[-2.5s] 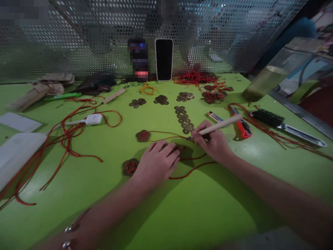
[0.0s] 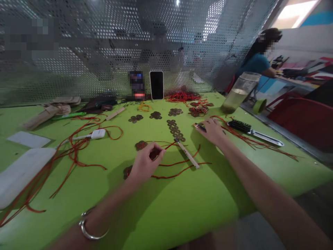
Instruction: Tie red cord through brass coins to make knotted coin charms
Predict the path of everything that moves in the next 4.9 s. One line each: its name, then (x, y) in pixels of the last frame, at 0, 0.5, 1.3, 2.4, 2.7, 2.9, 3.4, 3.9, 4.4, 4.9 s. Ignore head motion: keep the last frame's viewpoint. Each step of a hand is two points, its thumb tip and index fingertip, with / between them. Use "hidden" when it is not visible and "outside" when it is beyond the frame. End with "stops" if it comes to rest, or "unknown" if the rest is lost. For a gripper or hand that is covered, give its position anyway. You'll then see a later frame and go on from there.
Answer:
disposable lighter: (201, 128) (169, 141) (165, 151) (166, 148) (166, 148) (166, 147) (170, 148) (169, 147) (169, 147) (172, 146)
coin charm with red cord: (157, 152) (140, 143) (138, 145) (142, 148) (142, 148) (141, 148) (142, 147) stops
left hand: (165, 152)/(162, 154) (142, 144)/(142, 145) (146, 144)/(144, 146) (150, 147)/(148, 149) (151, 147)/(149, 149) (150, 146)/(148, 148) (151, 147)/(149, 149) stops
right hand: (197, 125)/(199, 123) (172, 128)/(167, 145) (164, 143)/(164, 155) (163, 141)/(165, 153) (163, 141)/(166, 153) (165, 139)/(166, 153) (169, 140)/(170, 154) (168, 142)/(170, 155) (168, 142)/(170, 154) (172, 137)/(171, 151)

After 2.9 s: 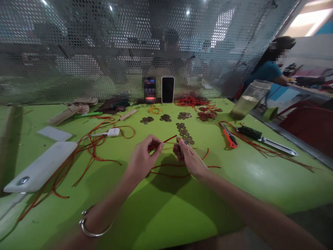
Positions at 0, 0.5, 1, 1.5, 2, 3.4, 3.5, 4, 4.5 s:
disposable lighter: (180, 147) (183, 148) (181, 147) (181, 147) (185, 146) (211, 142) stops
coin charm with red cord: (156, 146) (157, 146) (158, 147) (158, 147) (158, 147) (165, 159) stops
left hand: (164, 145)/(162, 147) (164, 146)/(162, 147) (166, 147)/(164, 149) (166, 147)/(165, 149) (166, 147)/(164, 149) (168, 161)/(166, 163) stops
right hand: (179, 139)/(178, 152) (181, 141)/(181, 154) (180, 142)/(181, 155) (180, 142)/(181, 154) (185, 138)/(182, 151) (198, 166)/(188, 159) (197, 166)/(188, 161) stops

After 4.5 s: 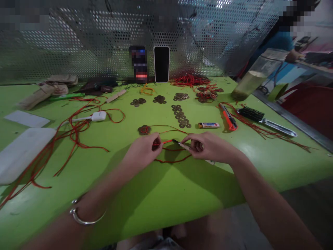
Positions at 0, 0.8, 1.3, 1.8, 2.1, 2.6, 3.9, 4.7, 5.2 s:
wooden-handled craft knife: (191, 149) (190, 149) (190, 148) (190, 149) (191, 146) (189, 145) (192, 144) (190, 137) (176, 132)
right hand: (192, 152)/(183, 148) (191, 151)/(183, 147) (192, 150)/(183, 146) (193, 151)/(183, 147) (193, 150)/(183, 145) (192, 148)/(182, 144) (197, 146)/(185, 143) (184, 136)/(179, 135) (177, 137)/(173, 135)

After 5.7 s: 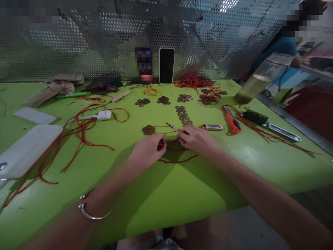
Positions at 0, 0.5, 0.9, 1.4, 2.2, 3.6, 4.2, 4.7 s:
wooden-handled craft knife: (180, 131) (190, 128) (211, 121) (193, 127) (192, 128) (192, 128) (192, 127) (194, 125)
right hand: (182, 137)/(178, 134) (188, 132)/(185, 131) (199, 122)/(194, 123) (184, 133)/(184, 135) (182, 133)/(181, 134) (181, 133)/(183, 135) (181, 132)/(183, 134) (185, 129)/(185, 133)

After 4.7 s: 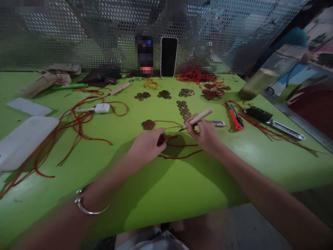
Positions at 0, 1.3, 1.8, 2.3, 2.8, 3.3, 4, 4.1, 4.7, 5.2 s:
wooden-handled craft knife: (196, 120) (194, 127) (195, 123) (196, 125) (193, 126) (196, 119) (194, 122) (195, 122) (192, 119) (187, 118)
right hand: (186, 125)/(186, 128) (185, 133)/(183, 133) (186, 128)/(184, 130) (187, 131)/(183, 133) (185, 132)/(182, 133) (186, 123)/(184, 126) (185, 126)/(184, 130) (185, 126)/(185, 130) (180, 125)/(186, 128) (176, 127)/(178, 131)

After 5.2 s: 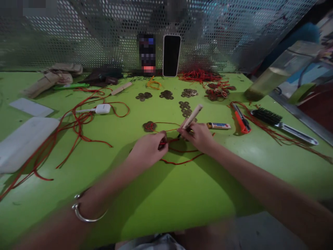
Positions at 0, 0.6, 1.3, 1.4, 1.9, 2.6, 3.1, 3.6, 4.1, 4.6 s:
wooden-handled craft knife: (190, 120) (189, 122) (191, 121) (190, 123) (190, 124) (205, 133) (202, 135) (192, 141) stops
right hand: (177, 129)/(180, 134) (178, 130)/(180, 135) (177, 131)/(179, 135) (177, 131)/(179, 134) (178, 132)/(180, 136) (190, 135)/(187, 134) (185, 130)/(177, 126) (179, 138)/(177, 137) (180, 136)/(177, 137) (181, 134)/(178, 135)

